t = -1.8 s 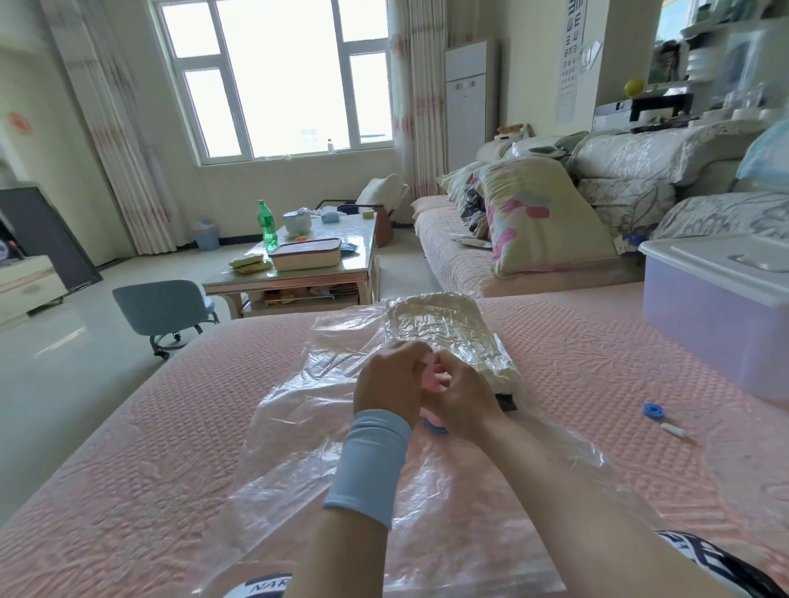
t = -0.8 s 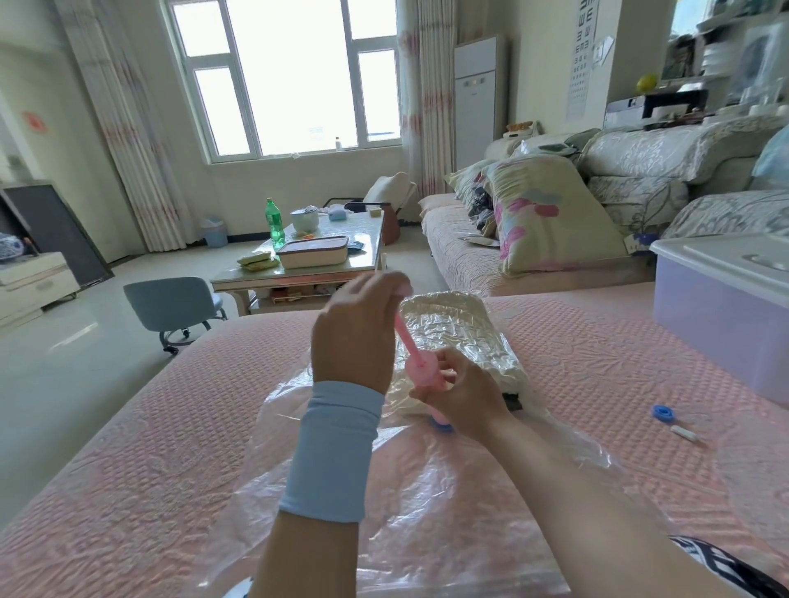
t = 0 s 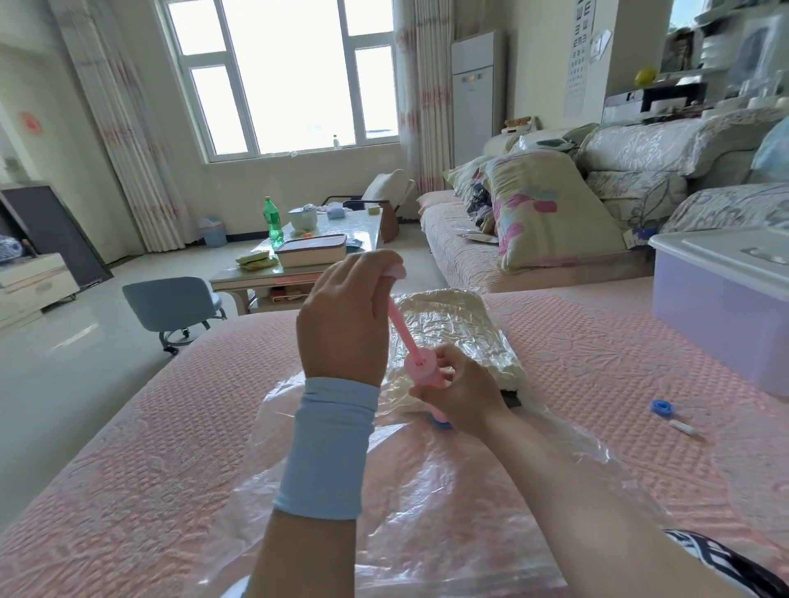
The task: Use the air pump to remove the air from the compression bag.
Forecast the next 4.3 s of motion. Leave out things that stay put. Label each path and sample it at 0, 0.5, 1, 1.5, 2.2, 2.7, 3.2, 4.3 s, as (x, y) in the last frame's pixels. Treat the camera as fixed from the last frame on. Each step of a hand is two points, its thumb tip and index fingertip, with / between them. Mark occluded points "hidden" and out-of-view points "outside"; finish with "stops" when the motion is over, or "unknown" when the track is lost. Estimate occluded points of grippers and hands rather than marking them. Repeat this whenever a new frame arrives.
pink hand air pump: (423, 369) (427, 368) (442, 381) (445, 368) (454, 361) (453, 362) (454, 370) (455, 368)
left hand: (385, 256)/(392, 258) (418, 304)/(418, 313) (440, 368)/(453, 337) (464, 393)/(446, 360) (473, 380)/(457, 350) stops
right hand: (408, 390)/(424, 365) (411, 391)/(426, 365) (422, 391)/(431, 363) (442, 361)/(445, 334) (470, 311)/(454, 308) (463, 323)/(446, 318) (472, 346)/(448, 343) (468, 343)/(446, 330)

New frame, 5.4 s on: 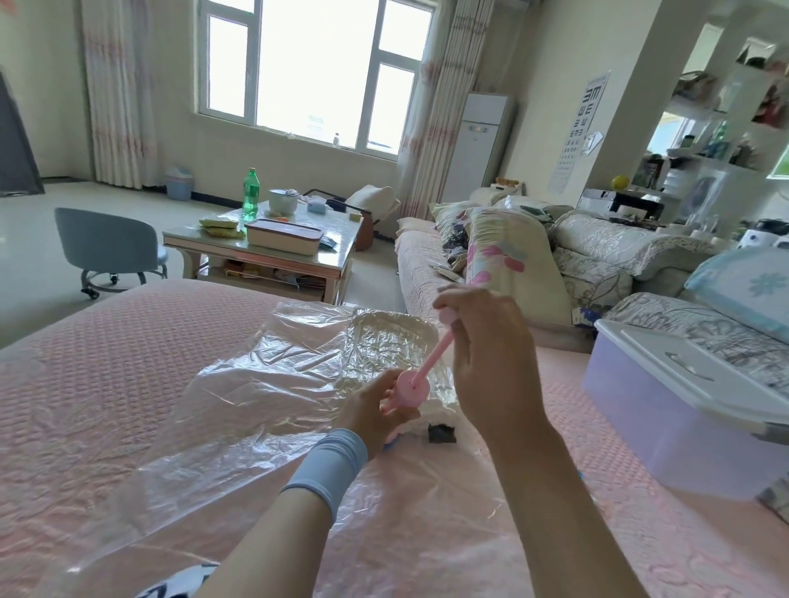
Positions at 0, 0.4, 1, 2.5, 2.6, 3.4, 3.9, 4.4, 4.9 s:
pink hand air pump: (409, 390) (403, 396) (405, 404) (407, 408) (412, 401) (412, 396) (405, 409) (417, 401) (415, 396)
left hand: (417, 413)/(414, 379) (415, 412)/(413, 382) (431, 416)/(417, 391) (428, 423)/(424, 396) (429, 422)/(423, 387) (425, 417)/(421, 383) (428, 421)/(423, 391) stops
right hand: (455, 319)/(440, 304) (421, 385)/(405, 373) (422, 391)/(409, 390) (422, 388)/(415, 392) (431, 373)/(418, 370) (441, 343)/(430, 338) (417, 394)/(411, 401) (464, 326)/(449, 319) (445, 346)/(430, 336)

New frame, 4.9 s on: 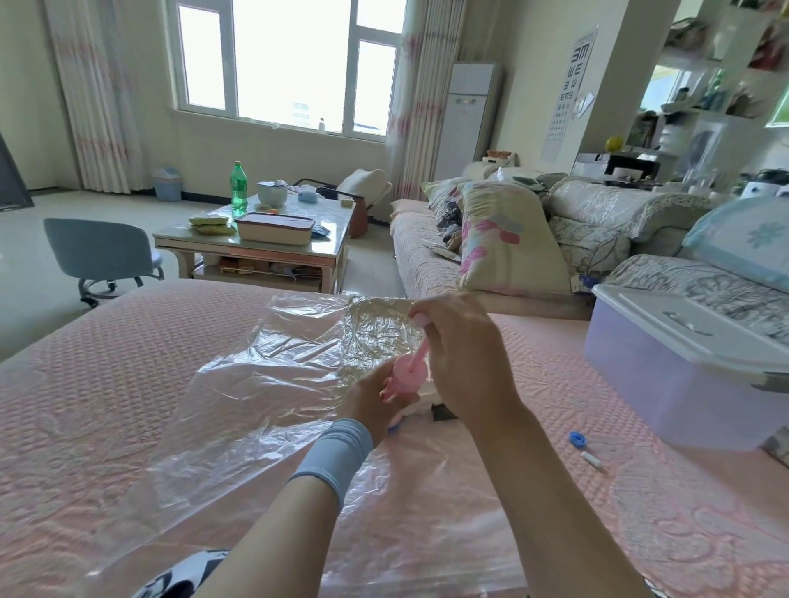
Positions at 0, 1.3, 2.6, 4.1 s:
left hand: (419, 399)/(416, 367) (415, 397)/(416, 376) (413, 398)/(396, 366) (410, 401)/(396, 373)
right hand: (432, 321)/(416, 311) (413, 362)/(400, 360) (395, 383)/(403, 347) (389, 390)/(405, 359)

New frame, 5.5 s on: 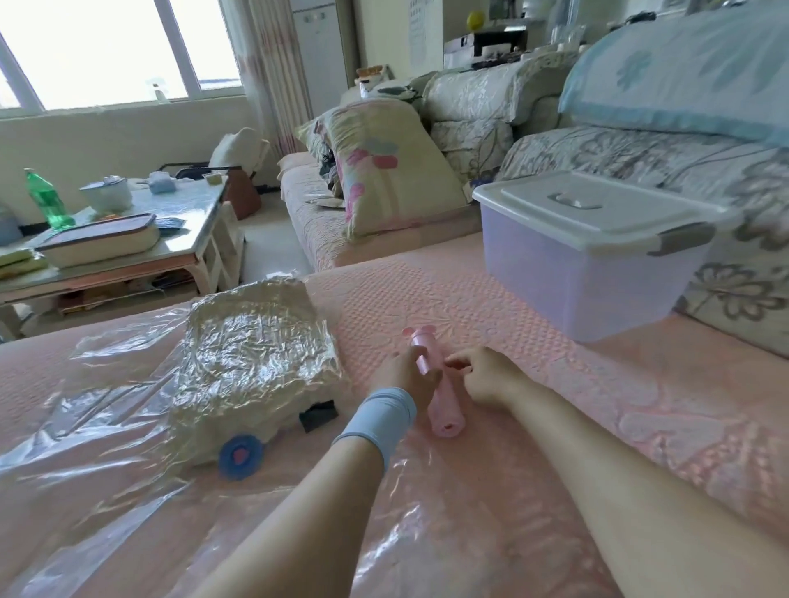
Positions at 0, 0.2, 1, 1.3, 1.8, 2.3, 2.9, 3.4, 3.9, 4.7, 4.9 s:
blue valve cap: hidden hidden (204, 379) (144, 436) (211, 466) (216, 465) (216, 463) (213, 465) (218, 466) (232, 458) (236, 455)
left hand: (437, 368)/(425, 348) (439, 359)/(429, 338) (236, 383)/(247, 382) (166, 425)/(176, 421) (206, 481)/(206, 408) (205, 483)/(205, 406) (202, 480)/(202, 406) (201, 480)/(204, 408) (202, 481)/(206, 407) (199, 488)/(205, 408) (195, 497)/(204, 413)
right hand: (458, 377)/(436, 370) (478, 377)/(457, 366) (216, 395)/(222, 372) (161, 447)/(159, 417) (224, 467)/(227, 453) (225, 465)/(242, 448) (201, 457)/(251, 424) (206, 466)/(231, 441) (209, 465)/(227, 443) (232, 459)/(236, 440) (239, 454)/(246, 440)

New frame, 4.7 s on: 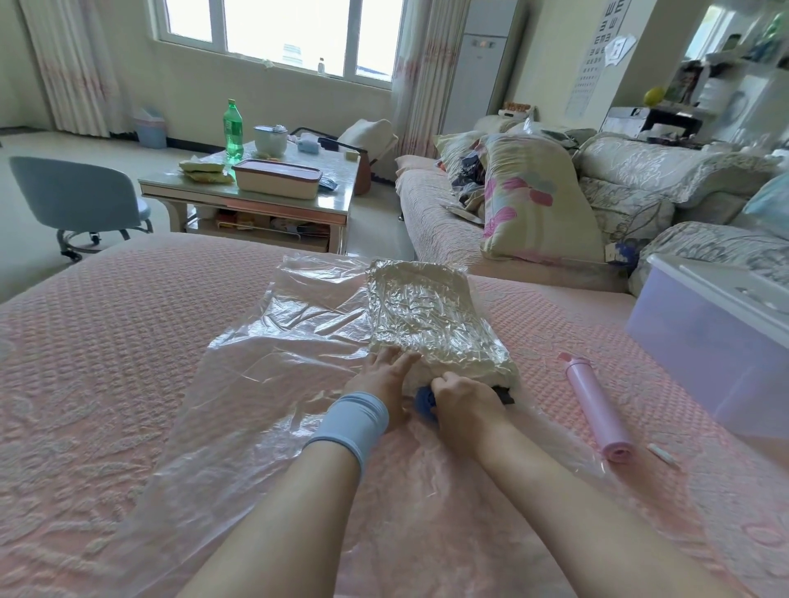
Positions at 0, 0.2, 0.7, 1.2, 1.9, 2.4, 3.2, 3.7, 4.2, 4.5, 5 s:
clear compression bag with cream blanket: (425, 339) (425, 339) (441, 372) (461, 383) (426, 335) (417, 332) (417, 334) (411, 326) (402, 325) (429, 327) (431, 316)
left hand: (399, 412)/(418, 351) (400, 418)/(417, 354) (412, 463)/(416, 433) outside/(418, 511) (374, 289)/(398, 272) (382, 330)/(411, 302) (413, 330)/(407, 301) (369, 333)/(376, 320) (357, 356)/(367, 323) (425, 386)/(415, 328) (448, 382)/(418, 322)
right hand: (433, 400)/(434, 387) (437, 399)/(438, 390) (459, 594)/(423, 471) (485, 551)/(473, 526) (489, 361)/(479, 338) (417, 356)/(419, 317) (415, 352)/(429, 312) (412, 367)/(406, 321) (408, 374)/(412, 336) (466, 399)/(450, 328) (480, 333)/(457, 320)

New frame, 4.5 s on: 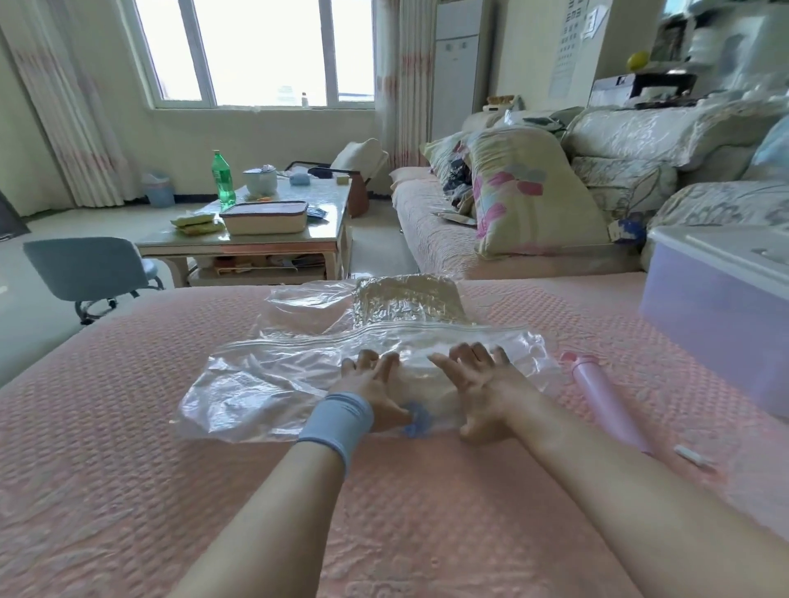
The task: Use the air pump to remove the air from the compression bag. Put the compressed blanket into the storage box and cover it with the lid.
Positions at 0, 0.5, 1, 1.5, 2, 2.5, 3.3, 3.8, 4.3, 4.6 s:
clear compression bag with cream blanket: (407, 351) (402, 340) (362, 317) (313, 320) (270, 358) (332, 380) (392, 460) (373, 400) stops
left hand: (411, 416)/(396, 353) (432, 409)/(396, 348) (381, 336)/(360, 303) (295, 314)/(278, 286) (235, 386)/(223, 367) (265, 381)/(256, 393) (374, 416)/(350, 371) (480, 363)/(438, 333) (757, 311)/(728, 276) (752, 313)/(737, 277)
right hand: (457, 423)/(431, 348) (460, 351)/(435, 339) (397, 308)/(513, 217) (280, 336)/(353, 262) (256, 430)/(255, 387) (261, 473)/(290, 451) (400, 431)/(406, 382) (491, 400)/(492, 342) outside outside

